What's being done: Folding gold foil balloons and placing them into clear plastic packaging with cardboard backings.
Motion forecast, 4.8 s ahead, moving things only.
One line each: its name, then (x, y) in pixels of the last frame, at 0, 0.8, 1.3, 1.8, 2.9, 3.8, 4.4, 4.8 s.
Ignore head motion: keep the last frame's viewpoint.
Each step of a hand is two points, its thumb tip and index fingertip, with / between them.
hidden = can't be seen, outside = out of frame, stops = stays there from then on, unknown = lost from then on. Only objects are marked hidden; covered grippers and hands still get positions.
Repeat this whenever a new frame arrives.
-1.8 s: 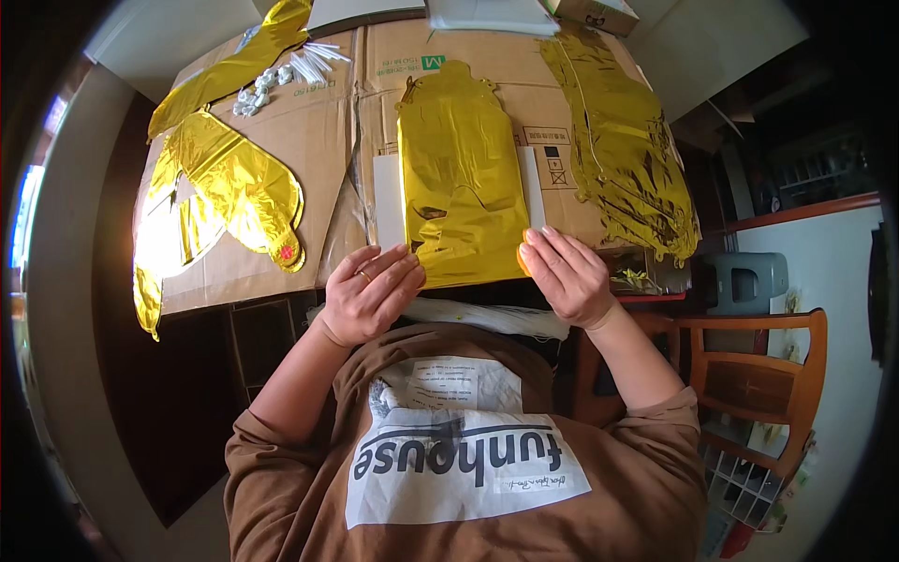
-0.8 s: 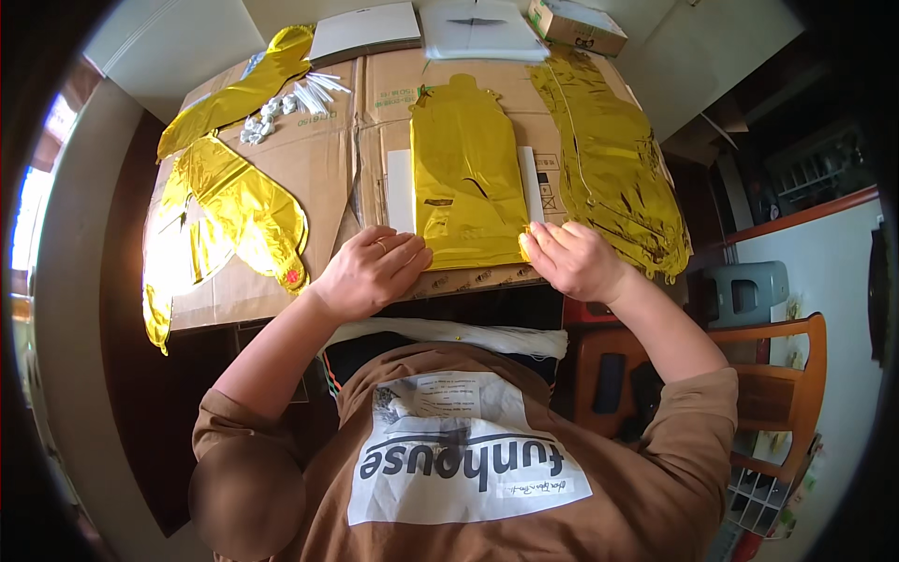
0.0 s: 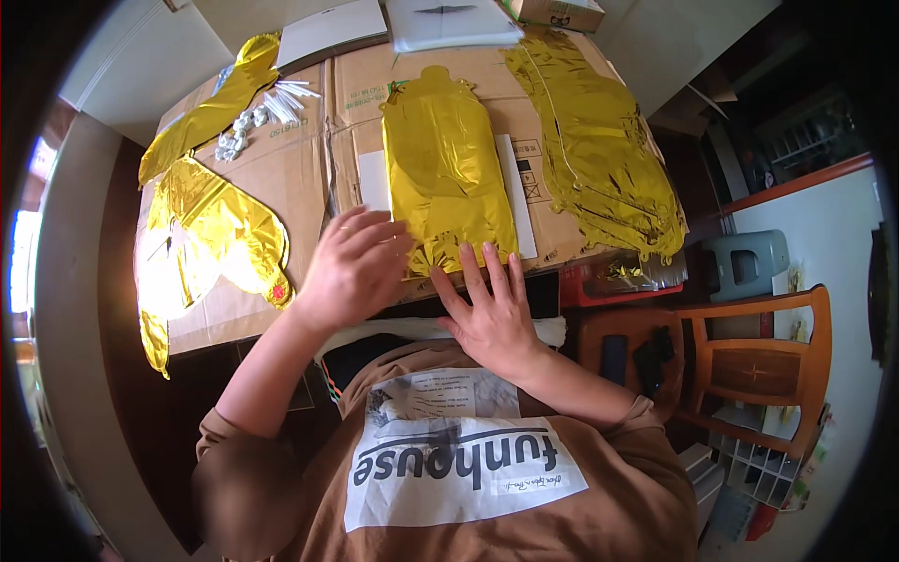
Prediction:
left hand: (398, 260)/(411, 236) (461, 166)/(476, 108) (406, 134)/(405, 81) (409, 265)/(405, 201) (469, 229)/(421, 170) (469, 232)/(418, 174) (466, 232)/(417, 172) (486, 205)/(437, 150)
right hand: (445, 321)/(435, 271) (447, 323)/(434, 273) (452, 320)/(433, 270) (452, 322)/(432, 270) (477, 213)/(488, 161) unknown

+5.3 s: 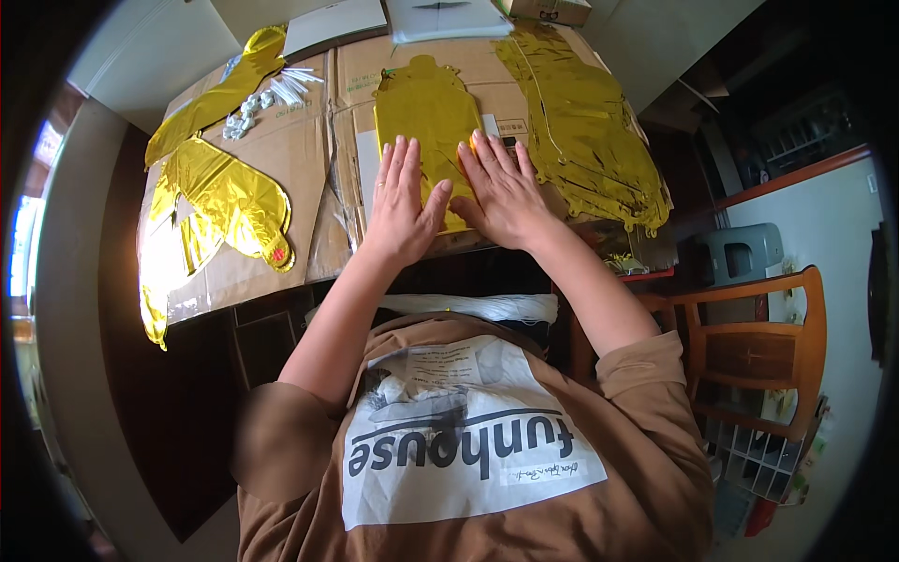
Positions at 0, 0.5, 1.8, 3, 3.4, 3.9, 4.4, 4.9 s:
white cardboard backing: (437, 180) (437, 180) (437, 180) (446, 179) (443, 178) (468, 23) (658, 214) (554, 272)
right hand: (455, 200)/(467, 143) (457, 228)/(475, 158) (460, 281)/(457, 220) (495, 132)/(495, 107) (487, 111)/(490, 112) outside (723, 144)/(718, 141) (575, 185)/(574, 186)

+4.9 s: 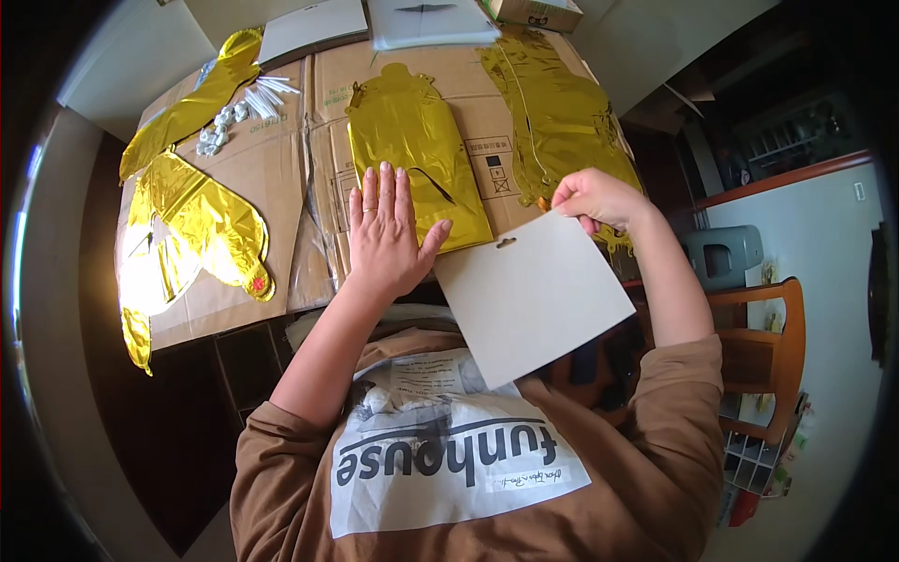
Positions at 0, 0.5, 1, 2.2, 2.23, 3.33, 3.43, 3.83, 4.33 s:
white cardboard backing: (534, 294) (499, 289) (489, 286) (429, 218) stops
left hand: (443, 222)/(395, 172) (432, 216)/(385, 156) (397, 246)/(401, 235) (398, 247)/(368, 178) (398, 247)/(369, 178) (409, 252)/(416, 211) (425, 243)/(427, 186) (428, 241)/(409, 174) (429, 243)/(396, 178)
right hand: (558, 208)/(557, 208) (521, 198)/(518, 196) (535, 208)/(531, 205) (456, 296)/(453, 247) (456, 298)/(453, 249) (441, 301)/(432, 264) (444, 298)/(436, 265) (445, 234)/(462, 188) (436, 229)/(458, 170)

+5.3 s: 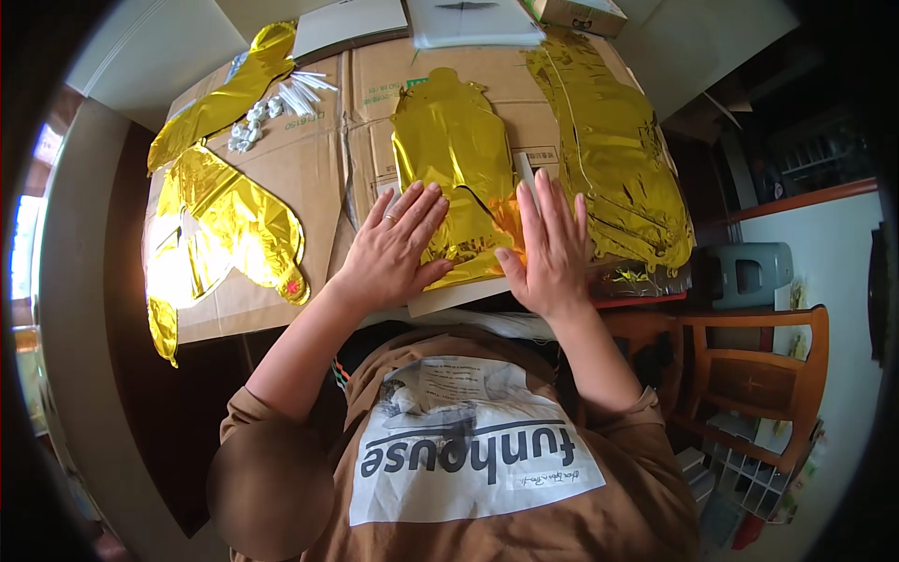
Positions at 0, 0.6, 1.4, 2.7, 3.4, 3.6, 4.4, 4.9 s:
gold foil balloon: (455, 178) (457, 170) (461, 186) (460, 185) (475, 221) (475, 234) (474, 300) (470, 394)
white cardboard backing: (462, 232) (462, 232) (462, 232) (471, 233) (480, 273) (484, 287) (477, 355) (473, 412)
left hand: (447, 263)/(446, 199) (488, 247)/(513, 217) (442, 192)/(465, 159) (420, 305)/(417, 275) (405, 332)/(405, 326) (407, 311)/(426, 302) (429, 325)/(427, 308) (414, 414)/(412, 368)
right hand: (495, 249)/(522, 187) (452, 323)/(455, 274) (459, 328)/(454, 275) (561, 255)/(578, 260) (568, 296)/(570, 284) (550, 286)/(546, 276) (529, 314)/(527, 284) (550, 402)/(537, 355)

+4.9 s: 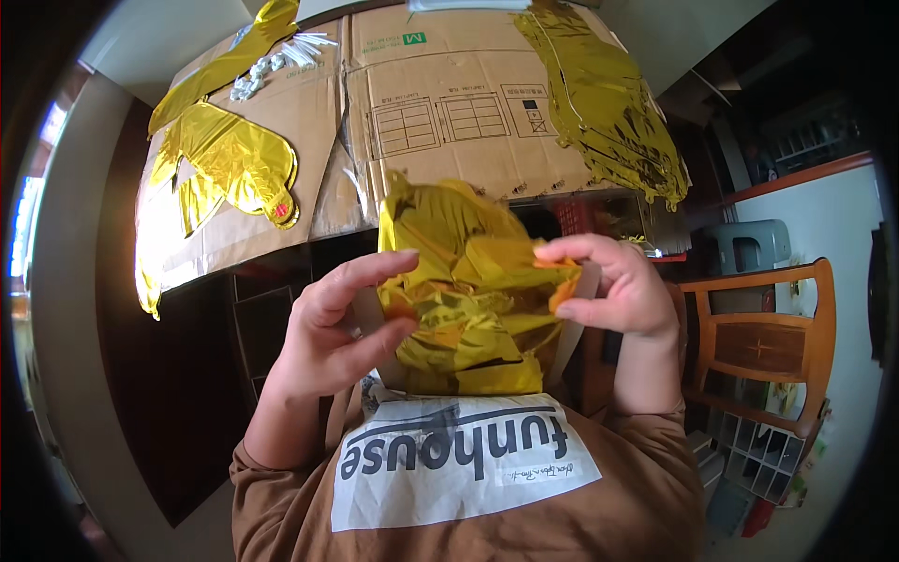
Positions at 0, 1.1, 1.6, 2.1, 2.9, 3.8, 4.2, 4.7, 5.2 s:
gold foil balloon: (471, 295) (462, 302) (466, 296) (470, 280) (464, 294) (457, 292) (456, 290) (446, 145) (452, 142)
white cardboard backing: (475, 330) (466, 310) (468, 305) (469, 292) (462, 306) (458, 301) (458, 299) (452, 153) (456, 141)
left hand: (406, 325)/(403, 253) (401, 261)/(414, 253) (407, 254)/(418, 249) (417, 278)/(408, 224) (413, 359)/(402, 262) (408, 347)/(396, 257) (406, 340)/(391, 251) (392, 190)/(368, 125) (438, 149)/(404, 99)
right hand: (561, 312)/(542, 251) (516, 260)/(508, 242) (523, 264)/(510, 249) (523, 239)/(511, 227) (521, 256)/(507, 246) (518, 260)/(504, 246) (516, 249)/(502, 239) (487, 109)/(485, 107) (488, 106)/(485, 106)

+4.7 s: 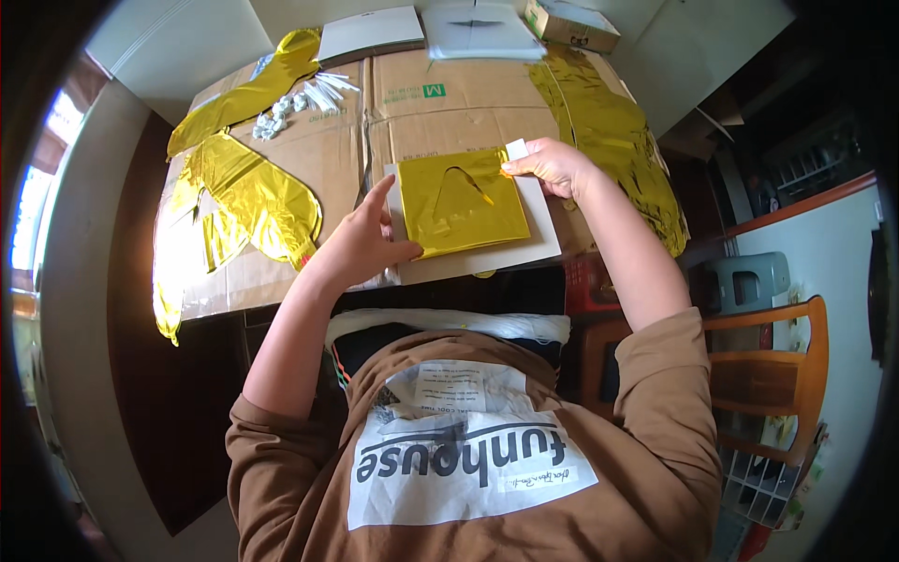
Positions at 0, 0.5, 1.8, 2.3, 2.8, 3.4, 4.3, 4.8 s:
white cardboard backing: (469, 215) (473, 201) (478, 205) stops
left hand: (412, 248)/(390, 180) (456, 207)/(425, 154) (451, 255)/(418, 157) unknown
right hand: (502, 167)/(499, 163) (503, 163)/(500, 161) (495, 195)/(507, 145) (492, 173)/(502, 129) (470, 206)/(486, 152) (471, 207)/(484, 153) (492, 184)/(499, 137) (557, 243)/(556, 268)

